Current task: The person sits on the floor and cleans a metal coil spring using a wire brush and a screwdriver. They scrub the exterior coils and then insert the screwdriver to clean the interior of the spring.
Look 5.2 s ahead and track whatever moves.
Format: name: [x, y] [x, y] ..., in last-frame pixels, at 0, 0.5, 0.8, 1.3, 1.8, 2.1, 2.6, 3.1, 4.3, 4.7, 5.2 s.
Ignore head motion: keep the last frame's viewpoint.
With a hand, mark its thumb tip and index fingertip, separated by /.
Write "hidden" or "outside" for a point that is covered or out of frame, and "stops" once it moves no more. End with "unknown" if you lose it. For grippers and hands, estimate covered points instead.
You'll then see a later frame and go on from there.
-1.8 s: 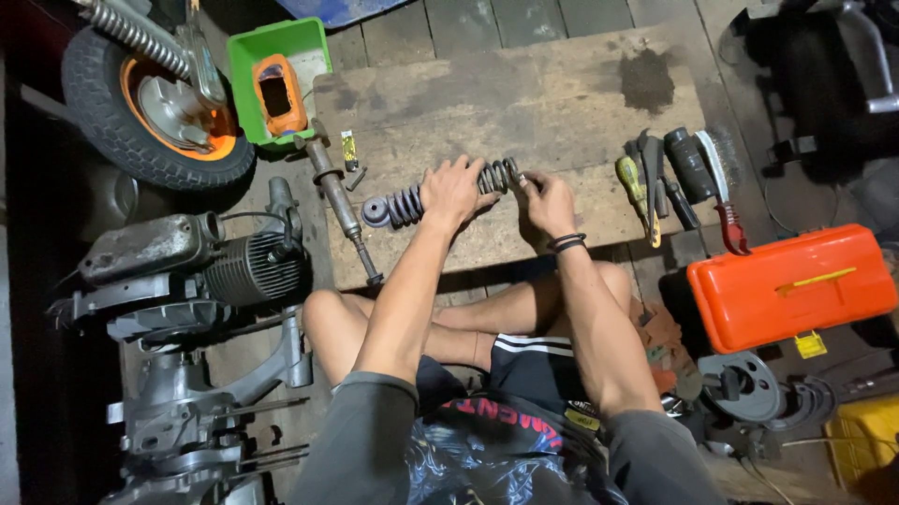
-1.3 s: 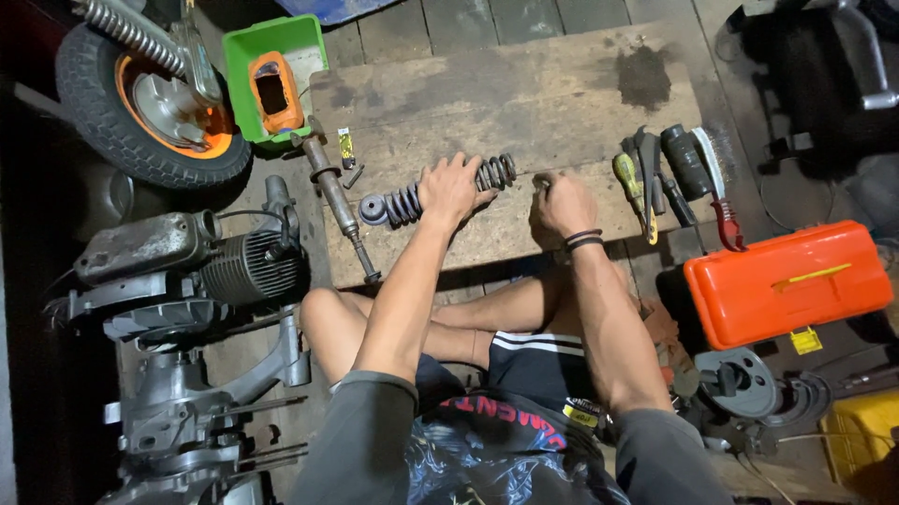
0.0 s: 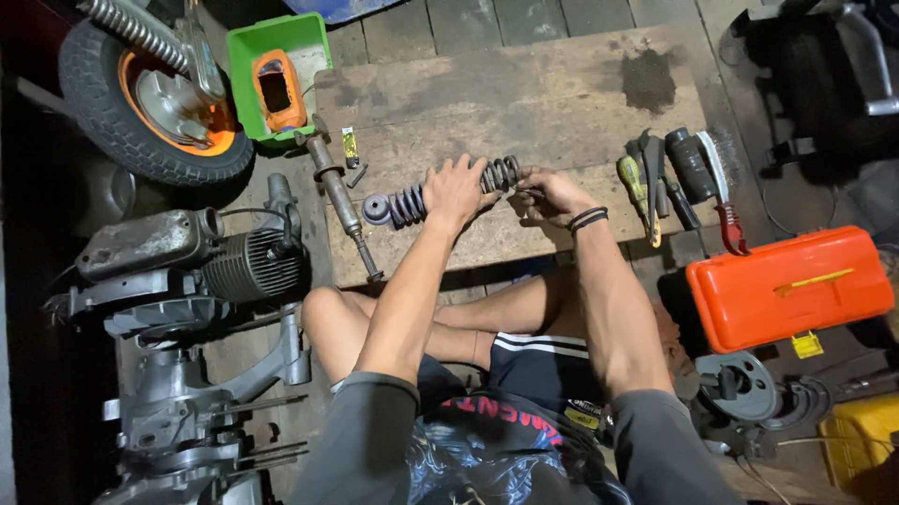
metal coil spring: [454, 189] [455, 189] [454, 189] [455, 191] [451, 185] [452, 184] [453, 184] [454, 186] [463, 209] stops
small silver metal piece: [528, 191] [526, 193] [520, 192] [553, 189] [567, 168] [568, 173] [552, 170] [543, 170] [563, 176] [572, 193] [541, 200]
left hand: [497, 194]/[483, 164] [498, 196]/[486, 167] [498, 197]/[487, 166] [496, 196]/[486, 167] [499, 189]/[479, 165] [497, 189]/[477, 163] [498, 188]/[477, 164] [499, 190]/[479, 165] [498, 216]/[498, 185] [496, 218]/[497, 196] [494, 219]/[496, 196]
right hand: [518, 188]/[514, 176] [518, 189]/[521, 182] [504, 188]/[513, 184] [522, 191]/[540, 194] [564, 165]/[572, 164] [562, 174]/[568, 165] [548, 174]/[556, 169] [542, 173]/[552, 168] [561, 179]/[566, 171] [563, 188]/[562, 173] [543, 204]/[546, 195]

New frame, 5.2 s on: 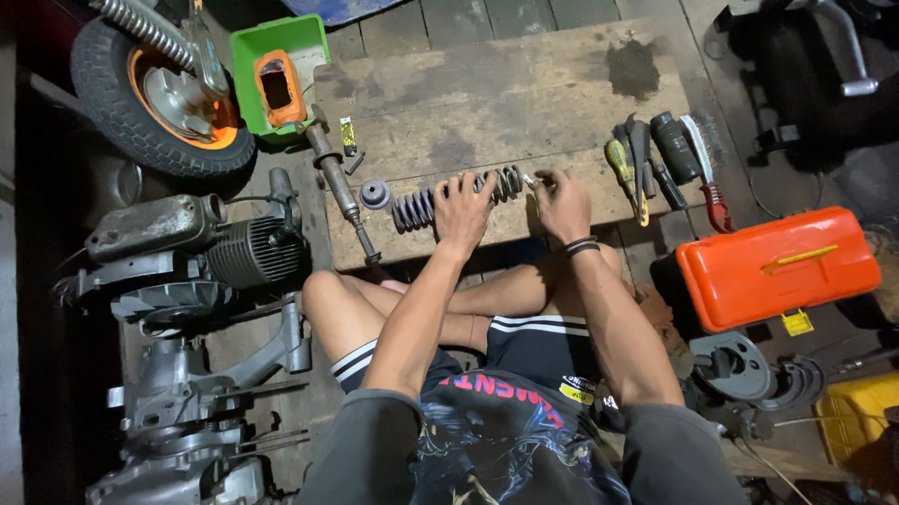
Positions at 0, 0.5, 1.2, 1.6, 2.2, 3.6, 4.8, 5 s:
left hand: [487, 203]/[488, 179] [488, 204]/[487, 177] [485, 204]/[486, 175] [486, 204]/[485, 174] [490, 205]/[489, 174] [487, 194]/[483, 165] stops
right hand: [533, 186]/[536, 178] [521, 177]/[525, 185] [520, 174]/[525, 188] [518, 175]/[523, 183] [517, 174]/[520, 185] [512, 166]/[513, 176] [513, 161]/[518, 174] [516, 160]/[519, 170]

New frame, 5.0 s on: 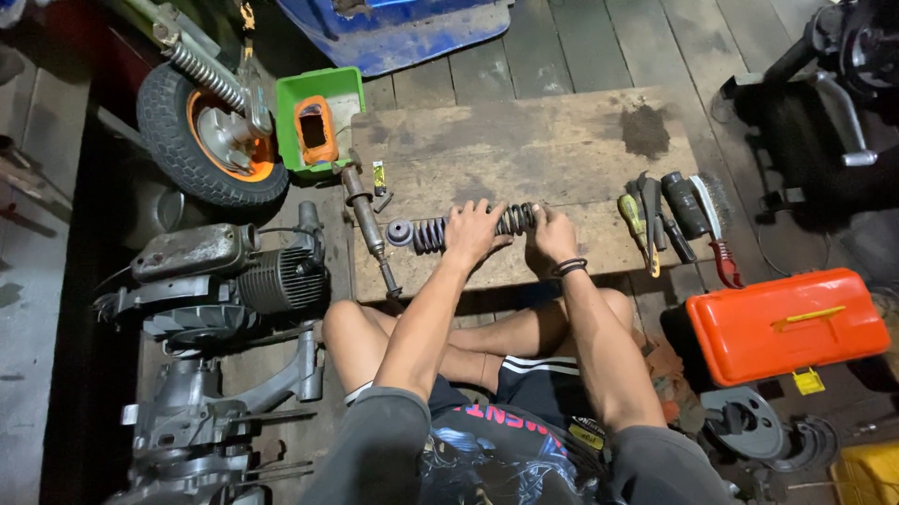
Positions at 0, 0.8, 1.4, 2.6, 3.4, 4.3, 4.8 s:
black-handled screwdriver: [670, 226] [670, 226] [699, 234] [653, 231] [624, 223] [611, 223] [639, 219]
right hand: [535, 206]/[536, 215] [633, 211]/[642, 205] [689, 242]/[699, 238] [635, 233]/[631, 228] [610, 225]/[604, 237] [602, 224]/[597, 220] [628, 223]/[624, 221]

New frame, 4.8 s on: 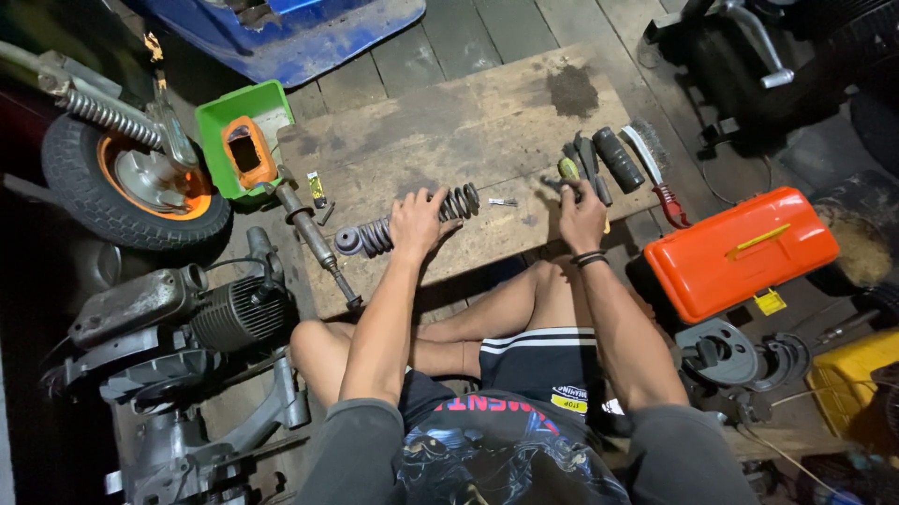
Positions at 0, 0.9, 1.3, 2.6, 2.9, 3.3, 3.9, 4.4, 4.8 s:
metal coil spring: [417, 220] [422, 223] [420, 186] [414, 210] [416, 209] [418, 205] [417, 204] [417, 207] [425, 200]
black-handled screwdriver: [553, 184] [532, 202] [533, 201] [453, 192] [446, 191] [438, 197] [431, 196] [440, 194] [431, 207]
left hand: [457, 221]/[445, 191] [453, 226]/[445, 193] [440, 198]/[420, 163] [441, 195]/[421, 172] [442, 193]/[423, 169] [445, 188]/[422, 163] [441, 188]/[418, 170] [446, 191]/[422, 168] [448, 189]/[423, 166]
right hand: [566, 187]/[563, 185] [543, 216]/[548, 213] [544, 214]/[548, 211] [468, 204]/[476, 192] [455, 204]/[478, 197] [451, 215]/[458, 203] [446, 212]/[458, 203] [452, 205]/[465, 194] [447, 226]/[451, 216]

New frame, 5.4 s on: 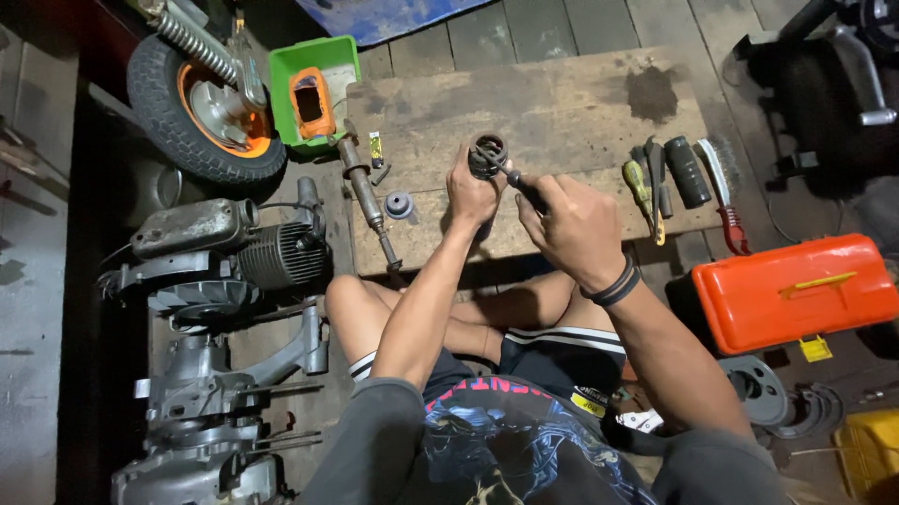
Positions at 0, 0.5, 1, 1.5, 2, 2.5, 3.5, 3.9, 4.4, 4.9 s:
metal coil spring: [486, 174] [483, 171] [485, 170] [492, 172] [500, 175] [514, 174] [509, 173] [503, 175] stops
black-handled screwdriver: [514, 178] [502, 176] [507, 177] [545, 169] [563, 177] [556, 175] [551, 175] [550, 169] [552, 165] [551, 178]
left hand: [511, 163]/[487, 141] [505, 157]/[475, 147] [507, 154]/[475, 143] [523, 156]/[484, 145] [529, 164]/[481, 141] [545, 163]/[499, 143] [533, 162]/[500, 138] [531, 168]/[500, 139] [526, 179]/[505, 147] [529, 171]/[500, 147]
right hand: [522, 200]/[530, 186] [503, 199]/[512, 183] [508, 197]/[515, 184] [552, 189]/[561, 168] [577, 187]/[573, 180] [572, 189]/[565, 179] [564, 190]/[556, 180] [560, 184]/[559, 179] [566, 175]/[569, 177] [561, 194]/[559, 191]

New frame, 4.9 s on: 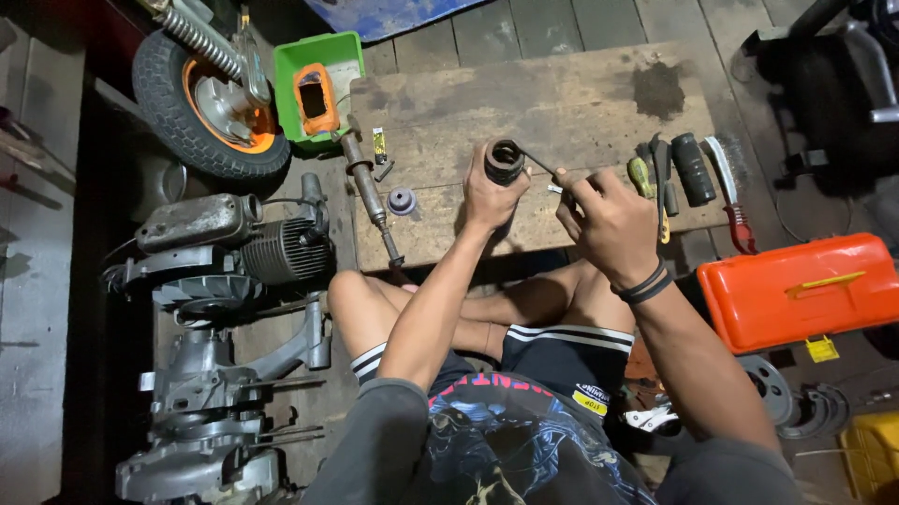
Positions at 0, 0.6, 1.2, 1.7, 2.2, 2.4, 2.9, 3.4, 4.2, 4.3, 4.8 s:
metal coil spring: [501, 175] [500, 175] [529, 173] [500, 170] [498, 170] [497, 170] [494, 170] [500, 170] [505, 174] [504, 174] [497, 176]
black-handled screwdriver: [553, 174] [546, 172] [634, 131] [547, 160] [538, 162] [536, 162] [534, 164] [540, 164] [535, 162] stops
left hand: [532, 168]/[503, 143] [531, 175]/[506, 145] [552, 194]/[546, 154] [529, 170]/[508, 130] [529, 170]/[512, 138] [526, 171]/[512, 141] [526, 167]/[504, 139] [531, 169]/[511, 140] [534, 165]/[507, 147] [535, 167]/[507, 148] [528, 174]/[504, 156]
right hand: [564, 190]/[561, 187] [553, 187]/[564, 192] [651, 149]/[651, 116] [561, 173]/[555, 165] [555, 176]/[550, 168] [554, 170]/[546, 165] [548, 177]/[543, 169] [555, 179]/[551, 170] [551, 177]/[552, 174] [552, 172]/[554, 171] [553, 165]/[546, 164]

